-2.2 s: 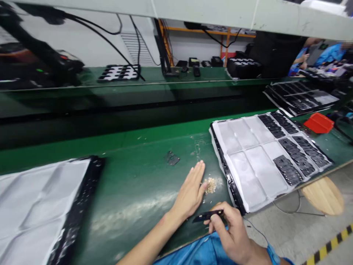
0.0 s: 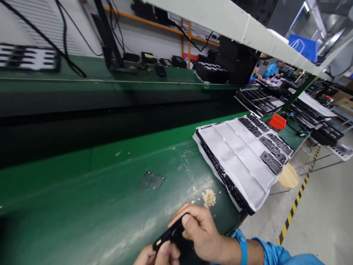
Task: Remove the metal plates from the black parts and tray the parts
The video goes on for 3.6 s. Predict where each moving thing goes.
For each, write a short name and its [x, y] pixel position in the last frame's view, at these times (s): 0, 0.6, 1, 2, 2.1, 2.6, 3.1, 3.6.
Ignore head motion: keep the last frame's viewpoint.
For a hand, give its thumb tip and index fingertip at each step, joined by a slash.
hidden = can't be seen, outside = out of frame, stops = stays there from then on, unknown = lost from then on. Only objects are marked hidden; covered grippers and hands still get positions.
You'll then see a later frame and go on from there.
black plastic part: [171, 233] [176, 228] [180, 222] [194, 211] [195, 210] [195, 210] [191, 211] [191, 216]
right hand: [183, 215]/[167, 231] [186, 214]/[174, 228] [189, 212]/[177, 223] [204, 197]/[193, 211] [203, 197]/[194, 212] [202, 199]/[193, 212] [202, 208]/[190, 204] [199, 208]/[199, 224]

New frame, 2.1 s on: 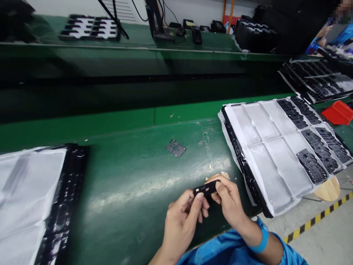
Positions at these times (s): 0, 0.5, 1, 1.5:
left hand: [203, 195]/[204, 209] [202, 196]/[204, 210] [201, 193]/[202, 207] [192, 186]/[195, 204]
right hand: [217, 180]/[206, 189] [216, 181]/[205, 190] [214, 189]/[204, 182] [211, 190]/[208, 204]

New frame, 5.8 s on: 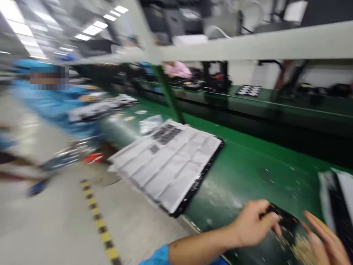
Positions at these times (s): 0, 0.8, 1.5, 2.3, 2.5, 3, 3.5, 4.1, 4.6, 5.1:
black plastic part: [282, 218] [284, 222] [281, 222] [282, 230] [278, 227] [278, 229] [277, 231] [278, 234] [287, 241] outside
left hand: [284, 217]/[281, 230] [283, 220]/[282, 233] [281, 221]/[278, 234] [277, 225]/[276, 244] [274, 218]/[271, 238] [273, 218]/[270, 239] [270, 216]/[266, 234] [274, 219]/[266, 239] [288, 232]/[275, 252] unknown

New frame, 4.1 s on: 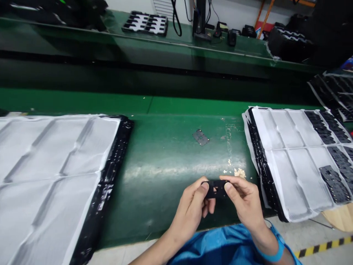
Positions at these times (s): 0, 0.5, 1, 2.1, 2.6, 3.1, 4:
black plastic part: [216, 189] [223, 190] [272, 199] [325, 161] hidden hidden hidden
black plastic part: [201, 137] [201, 137] [201, 137] [201, 137] [200, 140] [199, 142] [226, 186]
left hand: [210, 180]/[208, 200] [221, 185]/[217, 204] unknown
right hand: [224, 184]/[219, 181] [233, 182]/[226, 183] [280, 199]/[273, 195] [302, 210]/[298, 208] [273, 218]/[271, 220] [231, 203]/[224, 205] [237, 181]/[236, 174]

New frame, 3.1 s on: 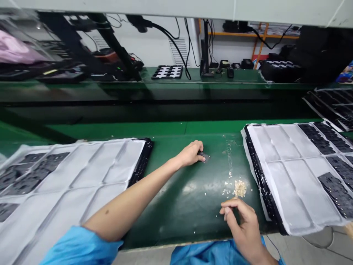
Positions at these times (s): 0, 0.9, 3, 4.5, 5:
black plastic part: [203, 157] [221, 190] hidden hidden hidden
left hand: [205, 159]/[202, 154] [217, 189]/[212, 190] [247, 171]/[246, 166] [224, 183]/[230, 169] unknown
right hand: [228, 209]/[222, 210] [232, 187]/[231, 182] [239, 241]/[235, 245] outside outside

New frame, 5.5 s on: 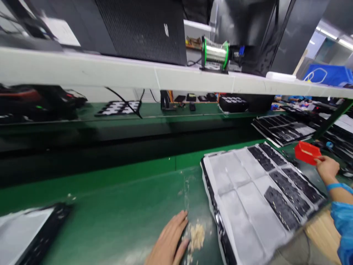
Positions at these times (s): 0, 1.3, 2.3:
small red plastic bin: [307, 153] outside outside
pile of small brass plates: [197, 236] [201, 241] outside
left hand: [184, 241]/[190, 220] outside outside
right hand: [318, 148]/[319, 157] [189, 230]/[194, 206] outside

